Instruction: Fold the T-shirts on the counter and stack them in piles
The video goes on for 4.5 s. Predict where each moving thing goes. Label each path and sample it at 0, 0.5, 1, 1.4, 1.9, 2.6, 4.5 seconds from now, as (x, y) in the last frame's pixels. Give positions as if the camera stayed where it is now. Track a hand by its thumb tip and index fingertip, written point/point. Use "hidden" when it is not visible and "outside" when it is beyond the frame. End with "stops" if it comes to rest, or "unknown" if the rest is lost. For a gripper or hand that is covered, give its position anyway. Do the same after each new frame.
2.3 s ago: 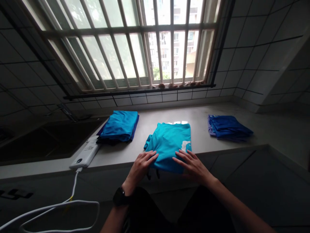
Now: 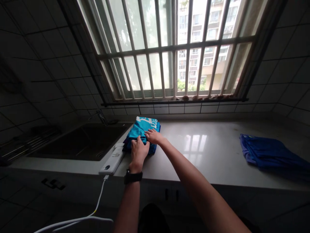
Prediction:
blue Yantai Marathon T-shirt: (274, 154) (274, 154) (274, 154) (269, 150) (270, 145) (215, 119) (213, 151)
left hand: (147, 142)/(140, 137) (161, 157)/(163, 158) (177, 158)/(174, 152) (179, 159)/(176, 153) (179, 159)/(176, 153) (180, 159)/(176, 152) (169, 153)/(169, 152)
right hand: (143, 137)/(141, 135) (173, 151)/(169, 159) (247, 166)/(245, 172) (274, 153)/(267, 149) (283, 133)/(280, 134) (236, 51)/(243, 53) unknown

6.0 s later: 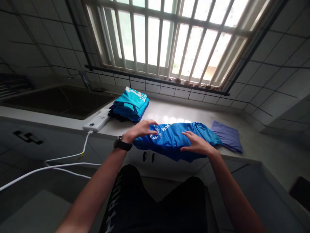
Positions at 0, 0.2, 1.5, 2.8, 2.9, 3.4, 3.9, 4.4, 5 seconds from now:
blue Yantai Marathon T-shirt: (175, 139) (174, 138) (177, 138) (170, 144) (169, 144) (169, 145) (169, 141) (172, 138) (171, 139)
left hand: (154, 134)/(157, 126) (147, 147)/(159, 139) (163, 128)/(161, 121) (152, 120)/(156, 120) (153, 119)/(156, 119) (161, 127)/(157, 121) (162, 120)/(158, 116) stops
right hand: (182, 149)/(180, 134) (189, 156)/(181, 140) (185, 119)/(187, 112) (187, 128)/(185, 128) (185, 127)/(185, 127) (186, 124)/(187, 122) (188, 117)/(188, 118) (187, 113)/(187, 114) (177, 121)/(179, 119)

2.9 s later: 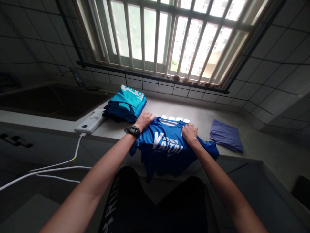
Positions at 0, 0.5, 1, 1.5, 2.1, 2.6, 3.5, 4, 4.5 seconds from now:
blue Yantai Marathon T-shirt: (168, 144) (168, 146) (168, 141) (171, 138) (170, 139) (169, 137) (171, 139) (171, 138) (168, 136)
left hand: (151, 119)/(155, 119) (160, 126)/(156, 121) (161, 120)/(157, 115) (161, 118)/(158, 114) (161, 118)/(157, 114) (157, 117)/(155, 114) (155, 117)/(154, 115) (155, 116)/(154, 115) (145, 116)/(146, 117)
right hand: (185, 126)/(185, 126) (186, 123)/(186, 121) (188, 116)/(187, 117) (187, 112)/(186, 113) (177, 121)/(179, 118) (181, 118)/(182, 117) (184, 118)/(183, 122) (184, 119)/(183, 122) (187, 118)/(187, 119)

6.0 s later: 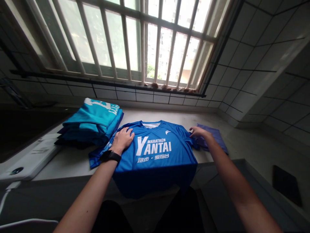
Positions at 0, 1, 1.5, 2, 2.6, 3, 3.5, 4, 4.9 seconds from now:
left hand: (132, 133)/(132, 129) (133, 133)/(133, 130) (133, 133)/(133, 130) (134, 135)/(136, 130) (104, 146)/(103, 147) (108, 135)/(109, 134) (134, 145)/(135, 142) (133, 137)/(135, 133) (133, 122)/(135, 121)
right hand: (191, 135)/(189, 131) (186, 124)/(189, 122) (178, 133)/(175, 129) (173, 135)/(172, 130) (173, 135)/(172, 130) (172, 135)/(171, 130) (172, 135)/(172, 130) (172, 132)/(172, 128) (173, 124)/(175, 123)

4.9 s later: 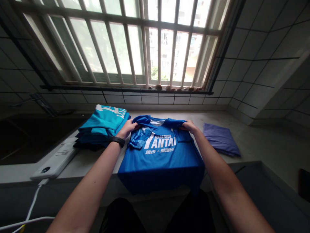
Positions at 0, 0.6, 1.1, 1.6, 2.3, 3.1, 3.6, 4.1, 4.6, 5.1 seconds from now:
blue Yantai Marathon T-shirt: (161, 149) (160, 157) (161, 150) (163, 154) (161, 146) (161, 149) (162, 152) (161, 159) (161, 151) (161, 148)
left hand: (139, 125)/(140, 123) (130, 156)/(134, 156) (139, 130)/(144, 129) (134, 159)/(140, 159) (133, 142)/(133, 142) (134, 157)/(136, 156) (134, 155)/(138, 150) (119, 162)/(125, 166) (144, 150)/(142, 142) (146, 150)/(144, 142)
right hand: (178, 125)/(180, 124) (183, 151)/(181, 152) (177, 128)/(173, 128) (187, 151)/(183, 150) (188, 137)/(182, 134) (191, 156)/(186, 156) (193, 166)/(187, 159) (195, 155)/(193, 164) (180, 141)/(180, 134) (169, 133)/(174, 131)

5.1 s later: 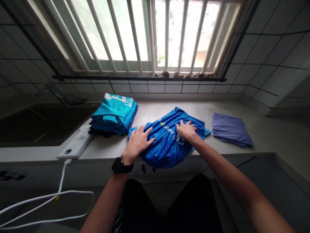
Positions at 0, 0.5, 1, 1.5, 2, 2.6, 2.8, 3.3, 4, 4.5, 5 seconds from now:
blue Yantai Marathon T-shirt: (168, 137) (175, 135) (176, 134) (175, 135) (173, 138) (173, 132) (169, 132) (165, 134) (164, 141) stops
left hand: (153, 138)/(151, 131) (158, 144)/(152, 142) (157, 145)/(157, 136) (163, 160)/(160, 141) (148, 159)/(159, 150) (147, 124)/(147, 115) (156, 131)/(156, 122) (162, 146)/(156, 137) (159, 149)/(159, 140) (158, 147)/(158, 138) (157, 147)/(155, 137)
right hand: (176, 123)/(181, 120) (178, 121)/(176, 116) (180, 138)/(181, 130) (183, 153)/(180, 142) (195, 158)/(185, 154) (195, 121)/(188, 112) (183, 126)/(181, 119) (180, 136)/(177, 130) (170, 148)/(167, 139) (170, 145)/(168, 136) (174, 138)/(171, 133)

